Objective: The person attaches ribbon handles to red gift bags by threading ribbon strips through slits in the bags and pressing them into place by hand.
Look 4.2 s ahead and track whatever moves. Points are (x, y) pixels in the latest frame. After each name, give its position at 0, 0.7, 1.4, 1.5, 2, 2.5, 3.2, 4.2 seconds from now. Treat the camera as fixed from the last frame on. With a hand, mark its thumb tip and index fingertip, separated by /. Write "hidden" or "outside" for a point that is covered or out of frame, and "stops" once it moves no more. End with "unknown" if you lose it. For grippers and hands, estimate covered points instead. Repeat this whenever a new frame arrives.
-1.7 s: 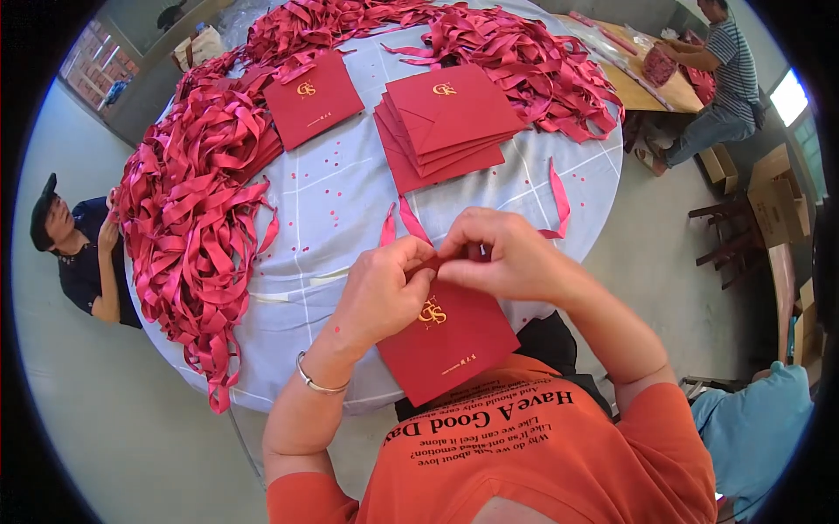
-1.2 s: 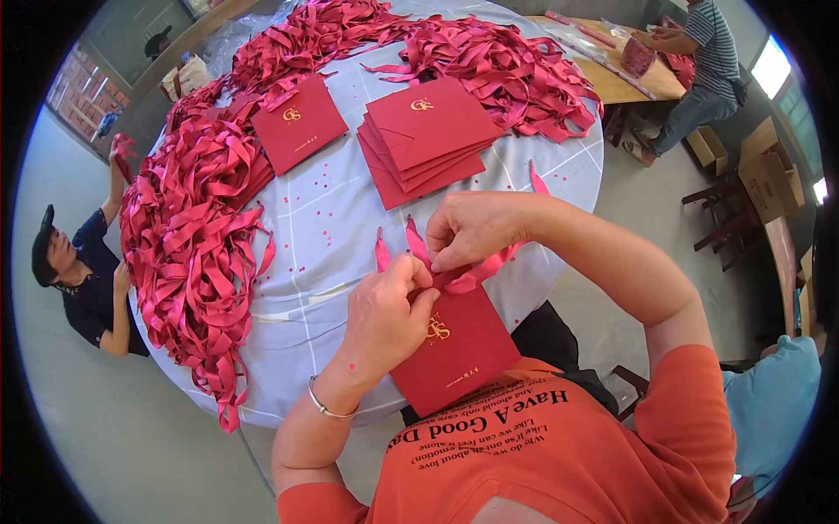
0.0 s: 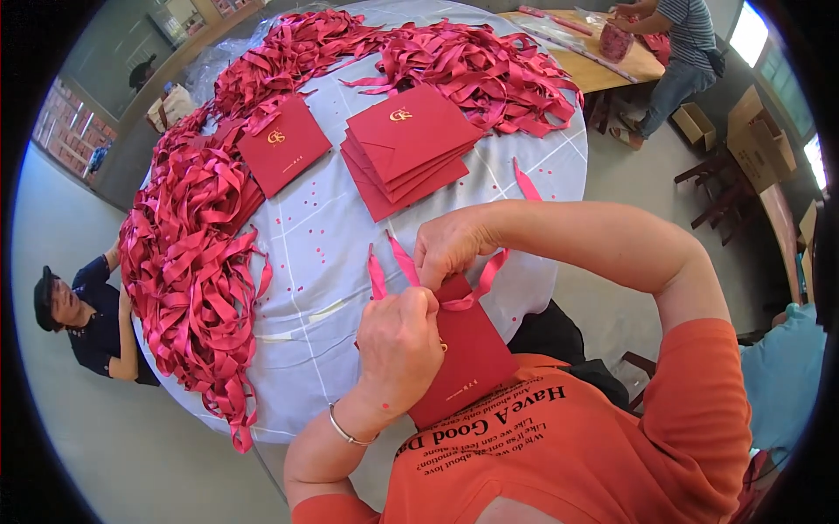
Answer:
pink satin ribbon strip: (489, 272) (490, 285) (489, 298) (491, 297) (489, 298) (486, 299) (482, 300) (481, 293)
left hand: (431, 310)/(429, 309) (444, 306)/(439, 298) (445, 310)/(442, 291) (446, 310)/(443, 292) (450, 307)/(449, 288) (448, 307)/(452, 288) (447, 304)/(443, 288) (448, 299)/(441, 289)
right hand: (435, 302)/(448, 287) (406, 227)/(413, 229) (426, 240)/(435, 235) (426, 236)/(436, 229) (417, 236)/(428, 234) (414, 238)/(423, 240) (459, 279)/(467, 260) (501, 293)/(495, 278)

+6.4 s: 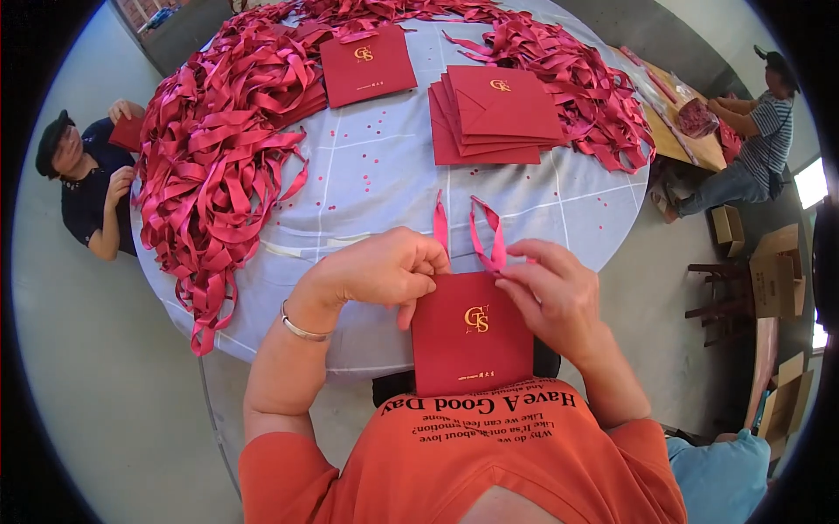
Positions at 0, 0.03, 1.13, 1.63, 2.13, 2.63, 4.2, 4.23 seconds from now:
red gift bag with gold logo: (473, 331) (472, 332) (473, 320) (474, 320) (476, 322) (476, 321) (489, 324) (490, 325)
pink satin ribbon strip: (503, 267) (533, 247) (528, 257) (528, 260) (535, 268) (537, 269) (489, 294) (490, 296)
left hand: (429, 288)/(445, 284) (429, 288)/(444, 286) (432, 274)/(446, 281) (421, 280)/(441, 282) (434, 282)/(440, 287) (434, 279)/(445, 284) (449, 283)/(447, 279) (450, 282)/(447, 277)
right hand: (502, 283)/(509, 273) (501, 285)/(508, 275) (468, 290)/(472, 286) (464, 295)/(474, 294) (476, 295)/(474, 288) (473, 293)/(478, 289) (482, 253)/(473, 241) (480, 252)/(470, 242)

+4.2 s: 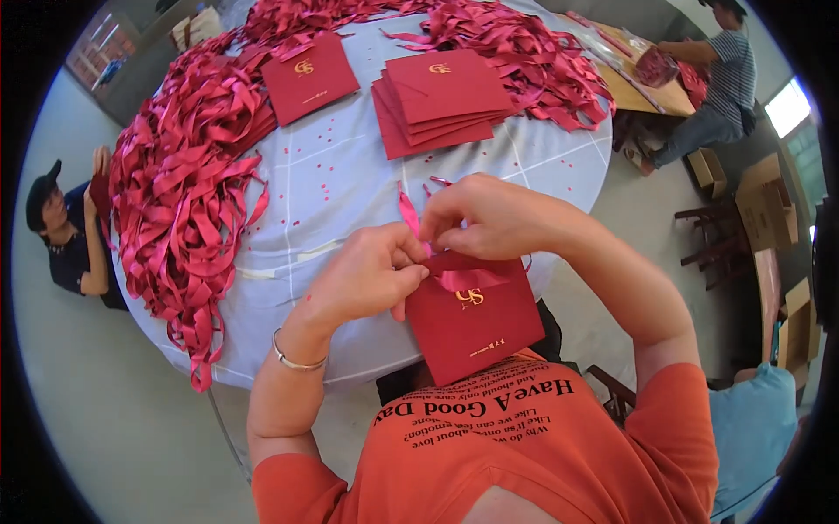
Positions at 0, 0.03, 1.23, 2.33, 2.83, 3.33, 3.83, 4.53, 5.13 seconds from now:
red gift bag with gold logo: (472, 309) (474, 310) (478, 330) (461, 338) (460, 323) (303, 50) (315, 94) stops
red gift bag with gold logo: (447, 85) (447, 85) (447, 85) (447, 85) (447, 85) (447, 85) (447, 85) (432, 158) (405, 260)
pink satin ribbon strip: (468, 279) (471, 281) (471, 294) (460, 305) (457, 285) (289, 15) (302, 63) stops
left hand: (423, 276)/(421, 272) (423, 275)/(420, 270) (438, 304)/(440, 294) (421, 229)/(431, 240) (389, 196)/(411, 214) (276, 164)/(292, 163) (323, 163)/(319, 161) (330, 173)/(324, 158) (377, 206)/(374, 194)
right hand: (449, 239)/(439, 229) (447, 239)/(436, 230) (436, 184)/(440, 172) (486, 280)/(497, 263) (488, 291)/(494, 250) (325, 2)/outside (403, 85)/(409, 47) (457, 222)/(425, 165) (431, 329)/(394, 266)

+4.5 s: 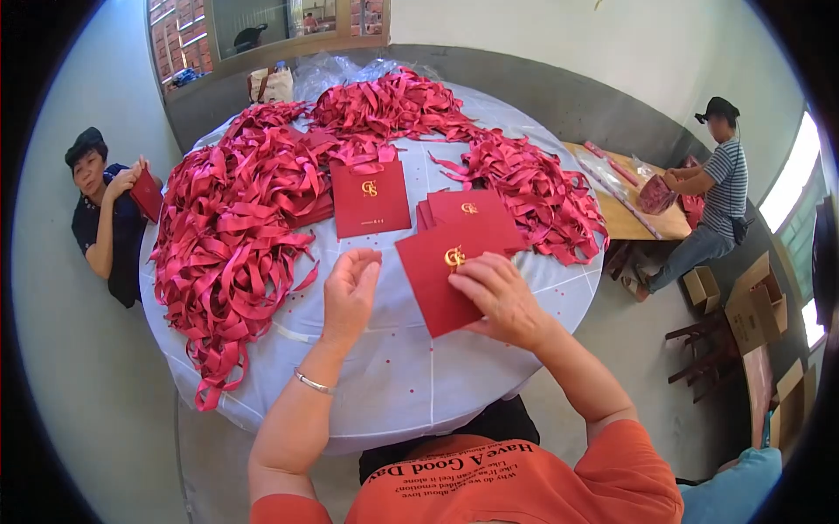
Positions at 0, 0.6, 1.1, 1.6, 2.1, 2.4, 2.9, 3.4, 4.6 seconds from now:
red gift bag with gold logo: (455, 274) (418, 351) (410, 374) (415, 374) (416, 388) (416, 396) (417, 404) (416, 411) (416, 413)
pink satin ribbon strip: hidden hidden hidden (565, 186) (519, 288) (497, 301) (518, 288) (510, 323) (515, 318)
left hand: (376, 268)/(372, 255) (409, 302)/(409, 293) (418, 325)/(398, 326) (417, 325)/(400, 325) (427, 340)/(411, 339) (425, 344)/(413, 347) (427, 352)/(426, 357) (429, 378)/(440, 375) (426, 373)/(438, 376)
right hand: (466, 326)/(453, 279) (432, 407)/(414, 351) (465, 331)/(473, 297) (560, 187)/(561, 179) (506, 340)/(502, 333) (512, 331)/(515, 308) (479, 353)/(480, 345) (459, 392)/(463, 381) (455, 379)/(464, 377)

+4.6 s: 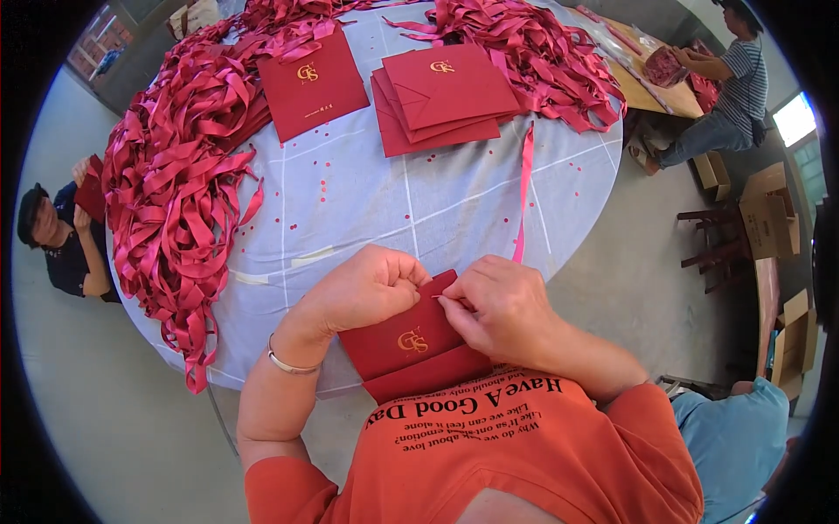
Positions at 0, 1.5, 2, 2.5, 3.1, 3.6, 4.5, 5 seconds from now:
red gift bag with gold logo: (414, 338) (415, 341) (413, 347) (419, 347) (436, 353) (435, 352) (424, 345) (424, 343)
pink satin ribbon strip: (523, 210) (518, 229) (498, 218) (502, 206) (492, 287) (488, 277) (468, 297) (495, 327)
left hand: (414, 295)/(430, 296) (413, 299)/(431, 299) (416, 293)/(423, 295) (414, 314)/(420, 306) (430, 323)/(424, 318) (429, 324)/(427, 315) (426, 301)/(425, 296) (428, 299)/(423, 296)
right hand: (452, 300)/(462, 297) (447, 311)/(450, 305) (431, 311)/(434, 305) (443, 297)/(441, 279) (448, 306)/(406, 292) (429, 264)/(410, 242) (490, 300)/(494, 280) (565, 360)/(533, 359)

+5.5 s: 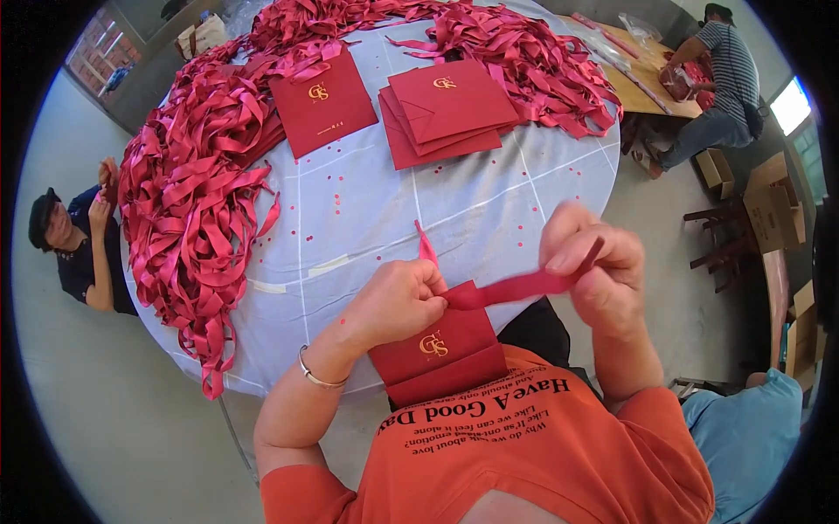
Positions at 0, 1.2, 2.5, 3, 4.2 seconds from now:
red gift bag with gold logo: (437, 345) (450, 338) (470, 333) stops
pink satin ribbon strip: (514, 288) (447, 263) (465, 254) stops
left hand: (440, 302)/(434, 301) (412, 302)/(426, 288) (426, 312)/(430, 318) (432, 310)/(440, 314) (430, 306)/(439, 311)
right hand: (568, 291)/(552, 270) (465, 289)/(470, 280) (462, 329)/(465, 320) (464, 321)/(466, 315) (452, 313)/(459, 311)

